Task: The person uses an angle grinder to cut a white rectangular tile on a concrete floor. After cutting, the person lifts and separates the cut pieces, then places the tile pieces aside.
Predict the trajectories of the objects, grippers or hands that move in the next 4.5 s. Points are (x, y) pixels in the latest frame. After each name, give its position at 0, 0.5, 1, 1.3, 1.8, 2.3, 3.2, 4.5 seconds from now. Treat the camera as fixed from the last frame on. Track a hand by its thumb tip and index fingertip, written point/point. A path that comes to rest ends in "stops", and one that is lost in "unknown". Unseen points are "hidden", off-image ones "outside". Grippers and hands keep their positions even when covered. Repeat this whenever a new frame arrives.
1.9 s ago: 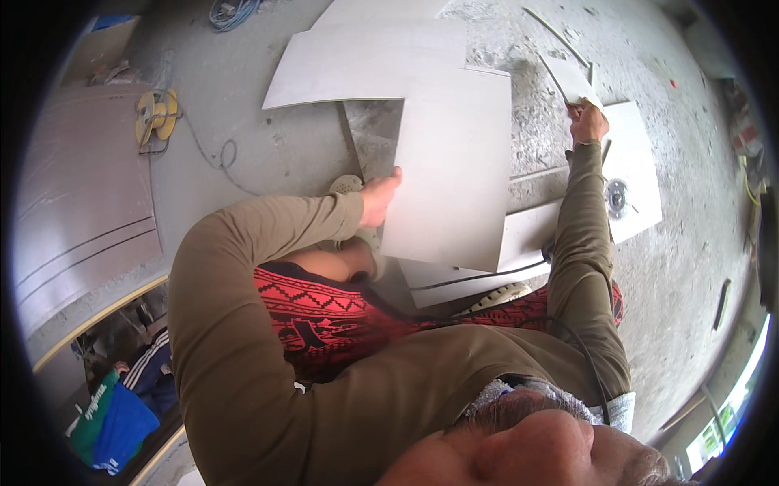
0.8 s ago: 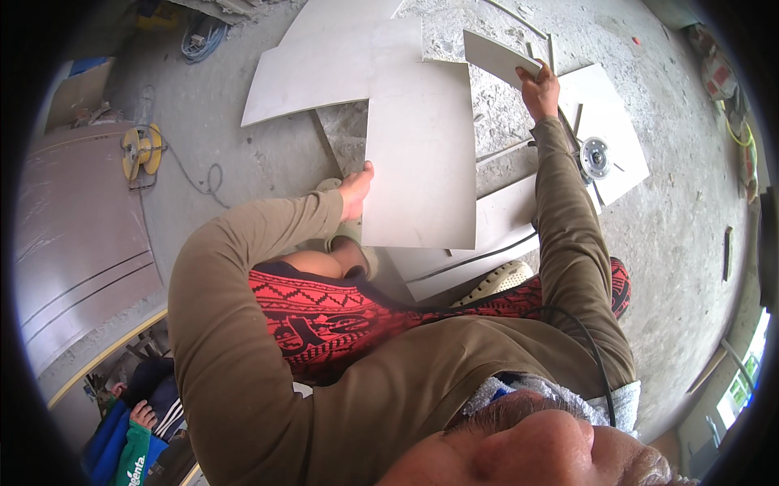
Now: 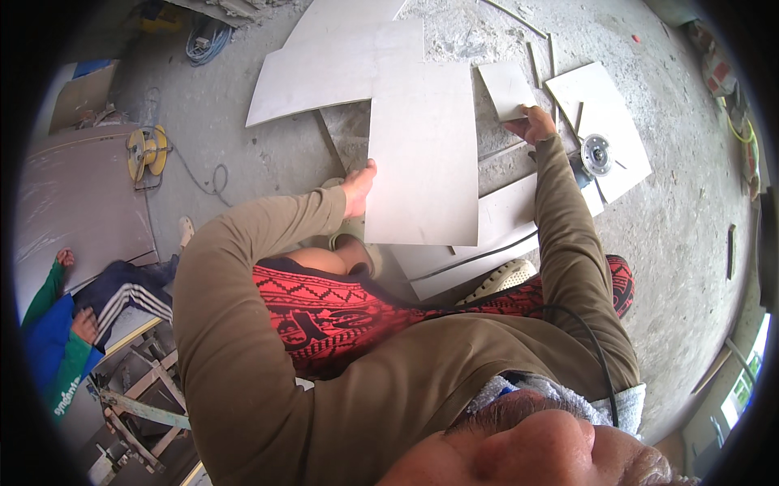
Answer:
large white rectangular tile: (424, 153) (416, 157) (424, 155) (421, 155) (423, 152) (429, 148) (441, 140) (441, 137)
small white tile offcut: (508, 90) (499, 93) (499, 93) (499, 93) (499, 93) (491, 87) (488, 75) (488, 75)
left hand: (373, 163)/(386, 175) (371, 160)/(388, 172) (394, 169)/(403, 180) (393, 177)/(395, 181) (393, 180)/(395, 183) (400, 175)/(403, 180) (407, 198)/(420, 177) (410, 184)/(404, 190)
right hand: (521, 104)/(514, 107) (462, 107)/(454, 127) (454, 139)/(444, 130) (449, 150)/(444, 133) (461, 124)/(471, 120) (501, 106)/(513, 96) (482, 141)/(491, 144) (514, 175)/(527, 175)

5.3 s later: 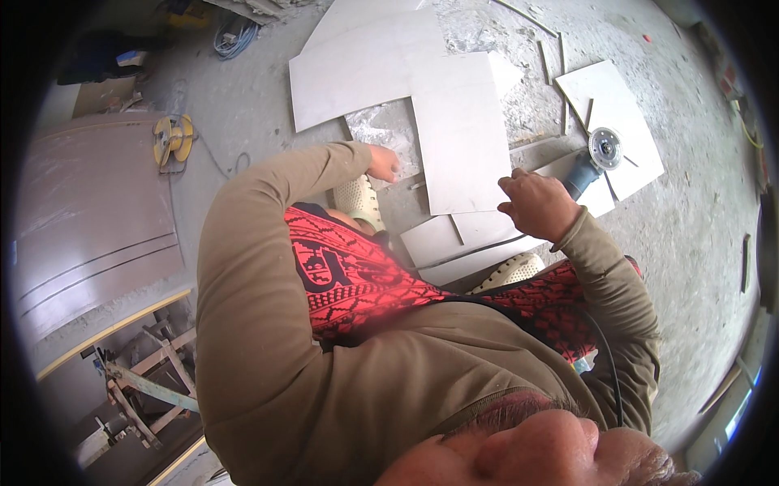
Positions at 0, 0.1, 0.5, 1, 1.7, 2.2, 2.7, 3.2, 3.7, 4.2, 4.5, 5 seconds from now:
left hand: (394, 184)/(394, 174) (385, 175)/(383, 166) (386, 169)/(376, 172) (373, 169)/(375, 162) (379, 161)/(378, 155) (362, 155)/(360, 151) (360, 152)/(355, 153) (369, 150)/(364, 149) (380, 155)/(378, 151) (383, 157)/(380, 155) (391, 155)/(387, 152) (402, 153)/(397, 149)
right hand: (503, 207)/(511, 194) (504, 207)/(512, 193) (509, 205)/(513, 189) (509, 205)/(518, 195) (507, 208)/(514, 194) (489, 229)/(489, 224) (484, 229)/(483, 223) (491, 227)/(491, 221) (491, 215)/(496, 209) (490, 212)/(502, 201) (552, 173)/(566, 176) (565, 177)/(575, 191)

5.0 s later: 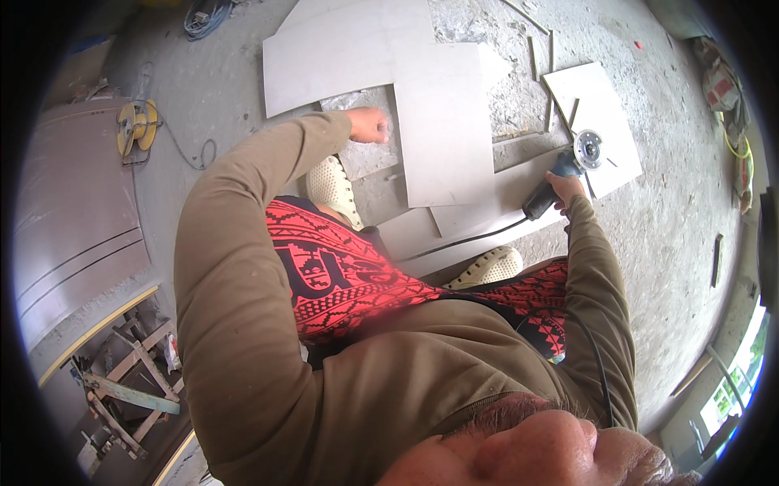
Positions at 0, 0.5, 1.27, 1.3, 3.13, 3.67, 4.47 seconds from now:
left hand: (383, 142)/(377, 138) (381, 142)/(373, 137) (403, 170)/(405, 150) (402, 185)/(408, 159) (174, 307)/(186, 294) (195, 362)/(204, 353) (191, 311)/(206, 312)
right hand: (545, 173)/(554, 186) (546, 173)/(553, 184) (496, 188)/(506, 191) (495, 191)/(505, 193) (518, 341)/(525, 305) (411, 229)/(438, 242) (515, 380)/(516, 375)

